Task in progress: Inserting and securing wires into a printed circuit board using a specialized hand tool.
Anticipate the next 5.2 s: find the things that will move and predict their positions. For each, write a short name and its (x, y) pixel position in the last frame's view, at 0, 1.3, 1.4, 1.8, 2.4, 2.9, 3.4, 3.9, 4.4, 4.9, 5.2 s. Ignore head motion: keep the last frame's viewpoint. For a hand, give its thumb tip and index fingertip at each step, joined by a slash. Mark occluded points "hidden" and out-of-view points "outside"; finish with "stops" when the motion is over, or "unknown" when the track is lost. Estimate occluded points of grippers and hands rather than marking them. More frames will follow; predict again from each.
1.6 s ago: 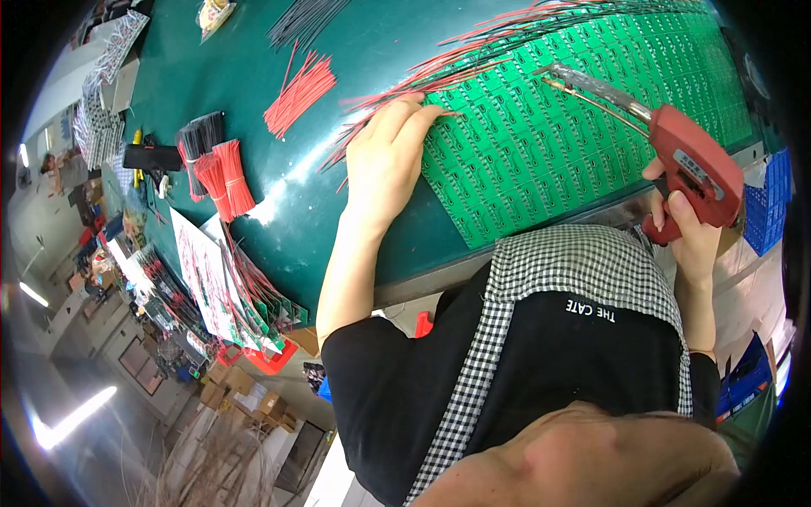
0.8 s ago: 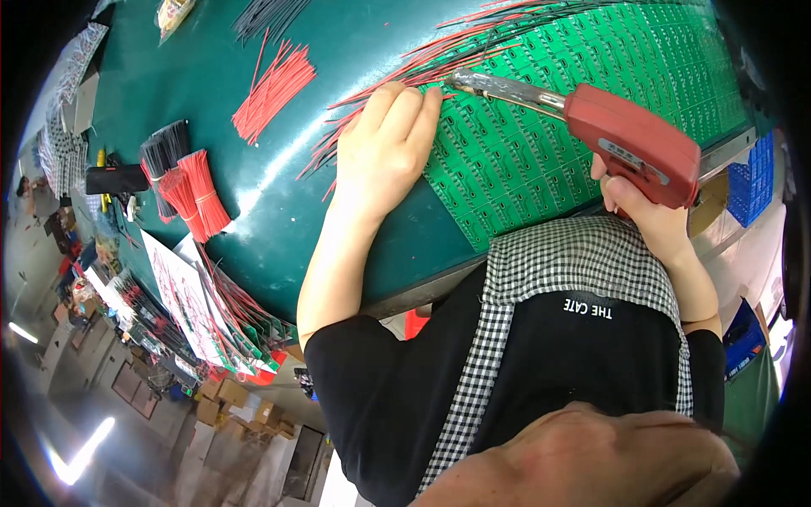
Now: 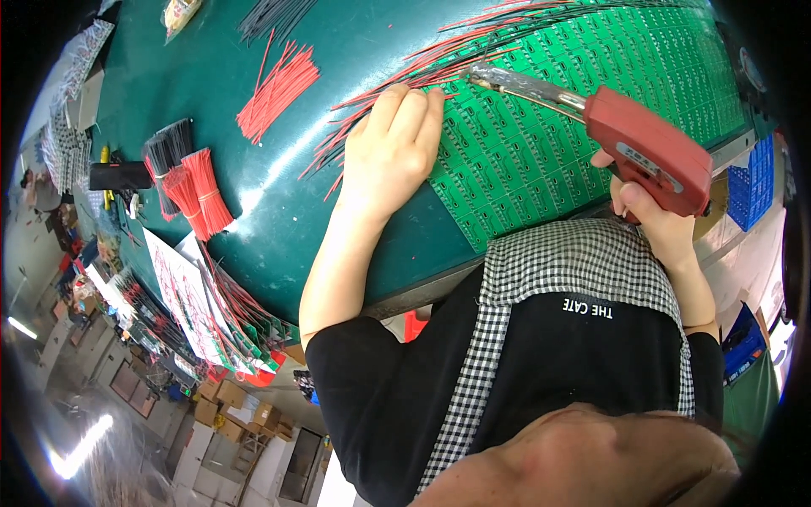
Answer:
red soldering gun: (636, 139) (679, 121) (680, 119) (675, 123) (665, 130) (674, 131) (687, 124) (679, 125) (691, 124) (712, 144) (719, 159)
small bunch of red wires: (449, 95) (528, 52) (532, 55) (525, 50) hidden hidden (520, 33) (515, 49) (516, 46) (512, 47) (460, 57)
left hand: (425, 117)/(430, 97) (498, 70)/(507, 48) (513, 72)/(520, 58) (504, 70)/(525, 50) (504, 70)/(524, 49) (508, 71)/(523, 51) (526, 32)/(524, 27) (531, 45)/(528, 41) (532, 43)/(528, 40) (496, 58)/(500, 45) (423, 74)/(423, 65)
right hand: (617, 185)/(608, 138) (674, 157)/(664, 116) (674, 154)/(665, 112) (665, 160)/(658, 128) (653, 171)/(652, 139) (661, 172)/(658, 129) (677, 154)/(671, 122) (670, 160)/(666, 141) (679, 157)/(675, 122) (701, 173)/(699, 131) (705, 182)/(709, 146)

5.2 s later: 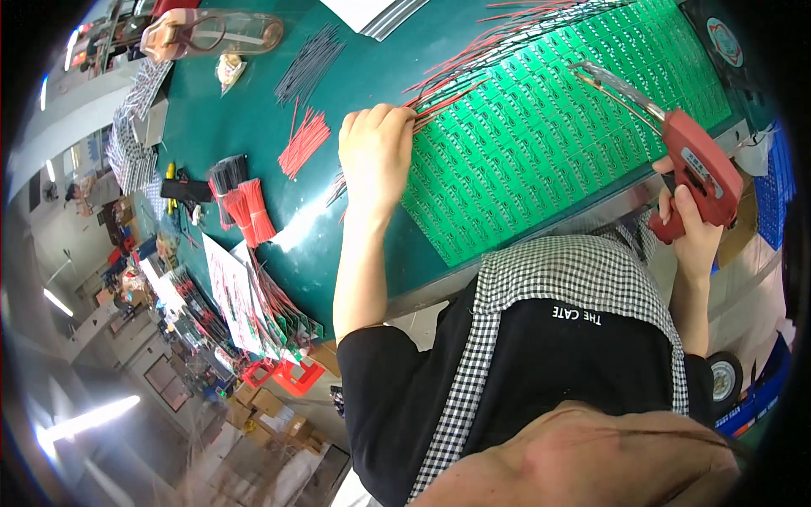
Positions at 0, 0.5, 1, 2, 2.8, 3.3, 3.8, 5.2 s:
red soldering gun: (693, 157) (713, 185) (710, 181) (717, 188) (654, 195) (638, 144) (643, 160) (648, 166)
small bunch of red wires: hidden hidden (305, 135) (375, 142) (568, 209) (501, 101) (506, 113) (501, 115)
left hand: (409, 123)/(408, 116) (311, 143)/(287, 133) (300, 137)/(297, 133) (375, 154)/(379, 138) (593, 188)/(598, 190) (486, 114)/(495, 96) (488, 124)/(502, 105) (486, 124)/(492, 108)
right hand: (679, 186)/(681, 147) (696, 205)/(701, 172) (695, 206)/(700, 171) (688, 210)/(701, 174) (648, 223)/(671, 160) (628, 184)/(624, 140) (627, 202)/(622, 167) (630, 206)/(628, 167)

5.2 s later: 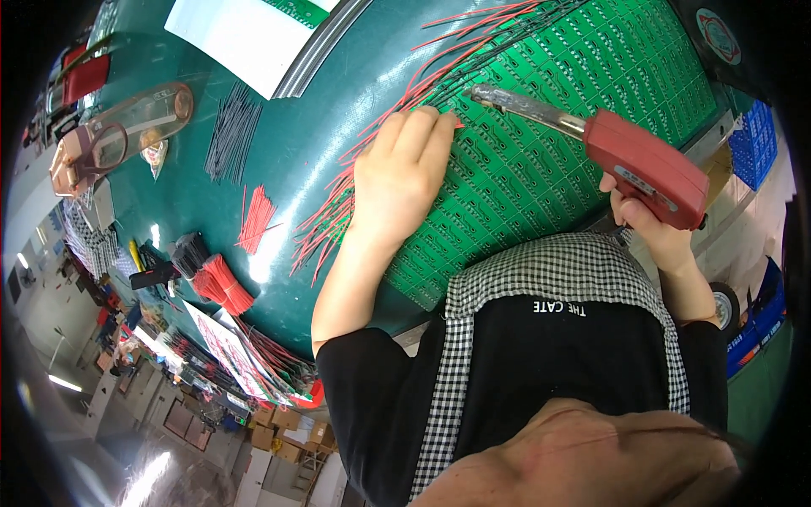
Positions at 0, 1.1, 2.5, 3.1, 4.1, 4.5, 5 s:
red soldering gun: (636, 160) (636, 160) (646, 150) (669, 142) stops
small bunch of red wires: (457, 125) (473, 113) (489, 90) (501, 87) (506, 82) (522, 67) (526, 70)
left hand: (442, 138)/(446, 120) (457, 125)/(461, 107) (474, 105)/(477, 88) (481, 103)/(490, 81) (485, 102)/(496, 80) (499, 89)/(512, 66) (503, 88)/(518, 64)
right hand: (619, 208)/(612, 162) (621, 210)/(617, 165) (636, 197)/(632, 146) (661, 184)/(653, 135) (657, 188)/(655, 134) (668, 176)/(656, 129) (664, 178)/(655, 147)

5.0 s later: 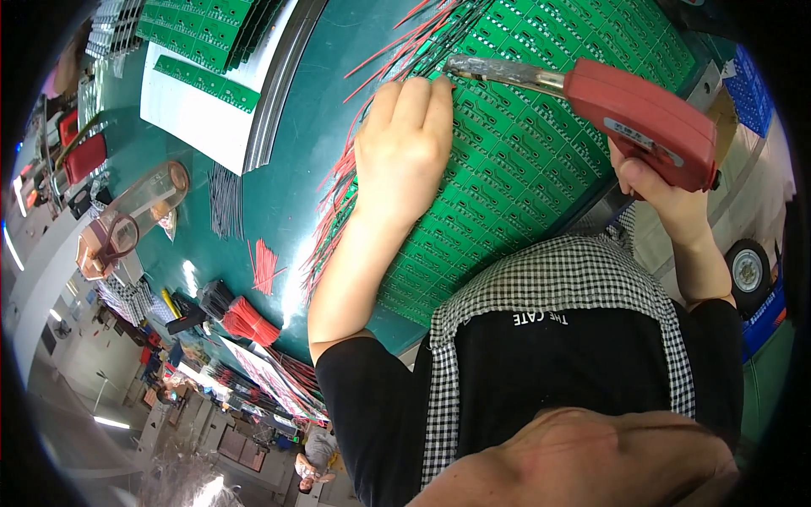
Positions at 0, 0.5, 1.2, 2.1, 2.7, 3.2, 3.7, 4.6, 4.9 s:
red soldering gun: (629, 113) (650, 110) (634, 96) (642, 95) (633, 82) (629, 84) (642, 80) (642, 75) (653, 74)
small bunch of red wires: (452, 86) (450, 86) (458, 72) (459, 74) (455, 61) (460, 61) (459, 64) (466, 42) (465, 42)
left hand: (436, 111)/(441, 83) (437, 109)/(438, 86) (442, 97)/(447, 70) (442, 98)/(445, 70) (437, 81)/(445, 61) (442, 84)/(447, 57) (442, 84)/(446, 58) (456, 69)/(458, 42) (455, 70)/(457, 44)
right hand: (624, 162)/(615, 125) (640, 160)/(635, 93) (633, 148)/(622, 112) (640, 147)/(623, 91) (633, 129)/(624, 107) (631, 132)/(625, 102) (643, 129)/(627, 84) (642, 124)/(637, 105) (650, 121)/(640, 92)

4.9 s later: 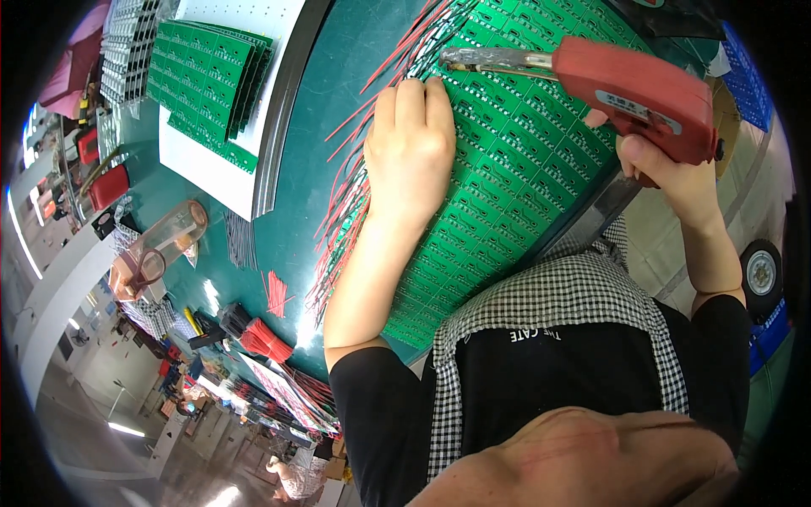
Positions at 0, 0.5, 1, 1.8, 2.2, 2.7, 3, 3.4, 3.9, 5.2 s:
red soldering gun: (621, 89) (609, 94) (630, 75) (637, 75) (625, 79) (623, 82) (646, 72) (629, 75) (623, 78) (631, 66)
left hand: (434, 109)/(433, 84) (435, 113)/(435, 83) (433, 110)/(433, 83) (447, 85)/(446, 68) (444, 87)/(444, 69) (448, 89)/(448, 68) (450, 88)/(447, 68) (443, 87)/(448, 67) unknown
right hand: (618, 140)/(610, 110) (611, 146)/(608, 108) (625, 124)/(610, 103) (641, 116)/(625, 99) (625, 129)/(617, 105) (624, 135)/(622, 98) (643, 123)/(633, 93) (629, 126)/(622, 99) (626, 130)/(619, 94) (633, 118)/(630, 82)

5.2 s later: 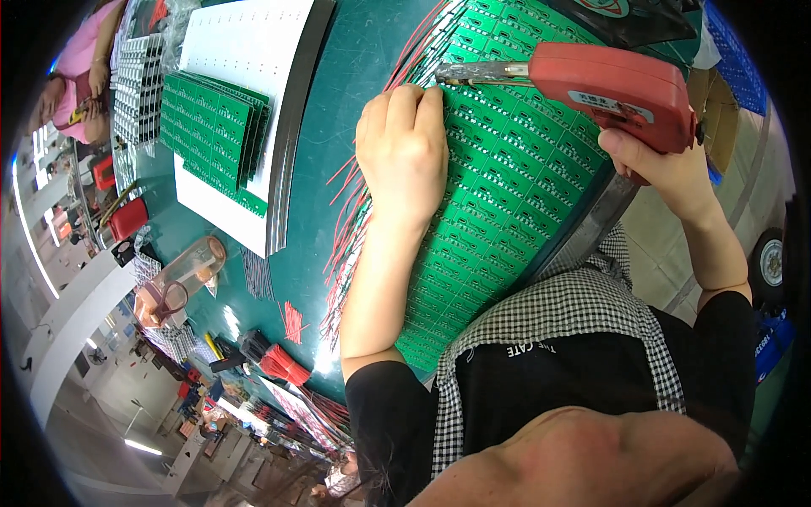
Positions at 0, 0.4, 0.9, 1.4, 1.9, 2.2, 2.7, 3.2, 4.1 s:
red soldering gun: (599, 86) (600, 86) (706, 109) hidden (738, 124) (753, 129) (755, 141) (749, 131) (743, 131)
small bunch of red wires: hidden hidden hidden hidden hidden hidden (292, 293) (295, 300) (278, 306)
left hand: (433, 112)/(433, 92) (434, 115)/(432, 93) (437, 110)/(437, 92) (570, 201)/(566, 133) (531, 223)/(524, 172) (297, 317)/(281, 304) (290, 310)/(288, 305) (288, 307)/(285, 302) (271, 303)/(272, 295)
right hand: (602, 142)/(602, 102) (601, 143)/(601, 119) (696, 162)/(682, 103) unknown

